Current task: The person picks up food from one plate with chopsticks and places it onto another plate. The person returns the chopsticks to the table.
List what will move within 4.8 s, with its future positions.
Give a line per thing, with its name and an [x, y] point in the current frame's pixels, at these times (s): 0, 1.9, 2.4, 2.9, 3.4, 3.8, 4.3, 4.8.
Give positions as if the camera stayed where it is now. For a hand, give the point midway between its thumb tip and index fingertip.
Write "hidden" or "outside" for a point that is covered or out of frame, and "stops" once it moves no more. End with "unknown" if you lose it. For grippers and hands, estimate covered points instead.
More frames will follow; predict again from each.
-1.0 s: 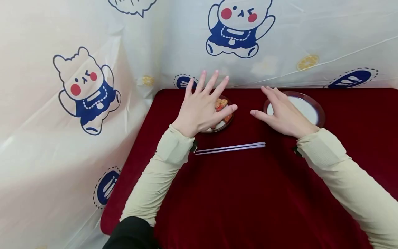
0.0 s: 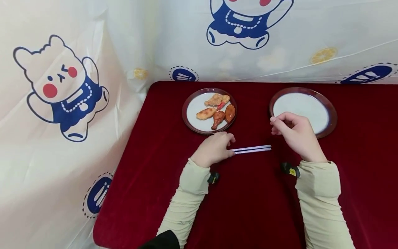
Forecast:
pair of lavender chopsticks: [239, 151] [281, 137] [276, 140] [270, 130] [255, 120] [250, 122] [248, 122] [241, 125]
left hand: [229, 149] [187, 110] [180, 121] stops
right hand: [266, 123] [266, 134] [258, 140] [253, 129] [244, 114] [241, 114] [240, 114] [231, 120]

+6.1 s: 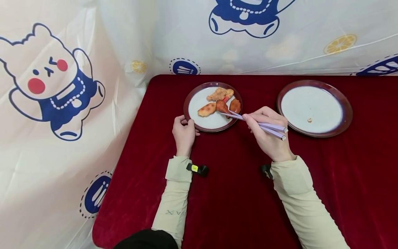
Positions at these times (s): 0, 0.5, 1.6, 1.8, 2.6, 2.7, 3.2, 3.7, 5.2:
pair of lavender chopsticks: [254, 122] [258, 120] [326, 109] [341, 107] [354, 107] [354, 107] [343, 108] [338, 109] [349, 105]
brown chicken drumstick: [223, 108] [224, 105] [272, 72] [287, 69] [307, 77] [309, 80] [308, 92] stops
right hand: [239, 120] [244, 119] [311, 95] [329, 92] [341, 90] [341, 91] [332, 95] [328, 97] [337, 88]

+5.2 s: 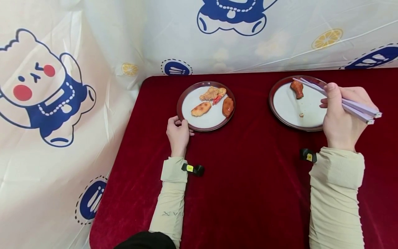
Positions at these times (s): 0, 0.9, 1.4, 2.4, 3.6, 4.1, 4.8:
pair of lavender chopsticks: [336, 99] [273, 108] [262, 111] [255, 113] [264, 110] [256, 114] [254, 115]
dark brown chicken wing: [228, 107] [228, 107] [228, 107] [226, 105] [222, 102] [222, 102] [218, 108]
right hand: [324, 83] [259, 100] [247, 104] [243, 104] [254, 100] [242, 110] [239, 110]

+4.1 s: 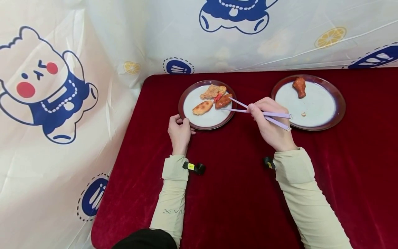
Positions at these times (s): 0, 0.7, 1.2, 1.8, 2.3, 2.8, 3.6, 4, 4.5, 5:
pair of lavender chopsticks: [257, 113] [255, 114] [251, 116] [257, 112] [250, 113] [255, 113] [259, 110] [272, 104] [319, 95] [357, 94]
dark brown chicken wing: [223, 101] [220, 107] [221, 107] [218, 107] [215, 107] [216, 107] [217, 104] [228, 92] [267, 72] [311, 68]
right hand: [244, 109] [240, 108] [236, 114] [247, 103] [240, 105] [247, 103] [253, 100] [269, 93] [319, 84] [370, 89]

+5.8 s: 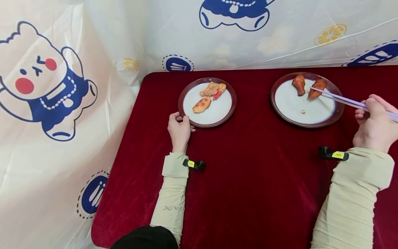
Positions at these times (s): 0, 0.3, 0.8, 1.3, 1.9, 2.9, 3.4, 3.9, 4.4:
pair of lavender chopsticks: [359, 105] [359, 105] [362, 104] [367, 98] [335, 96] [230, 117] [227, 119] [240, 116] [229, 119]
right hand: [367, 96] [365, 96] [369, 94] [377, 88] [326, 80] [216, 113] [213, 117] [225, 111] [216, 115]

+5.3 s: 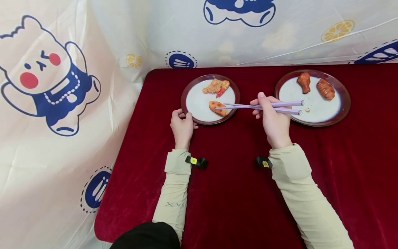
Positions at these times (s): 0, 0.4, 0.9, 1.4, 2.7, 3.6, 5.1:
pair of lavender chopsticks: [259, 107] [255, 109] [248, 116] [251, 111] [245, 114] [240, 121] [256, 108]
golden grilled chicken wing: [218, 109] [218, 109] [214, 111] [211, 112] [210, 112] [206, 111] [214, 110]
right hand: [250, 97] [244, 100] [233, 110] [240, 103] [232, 107] [225, 119] [253, 99]

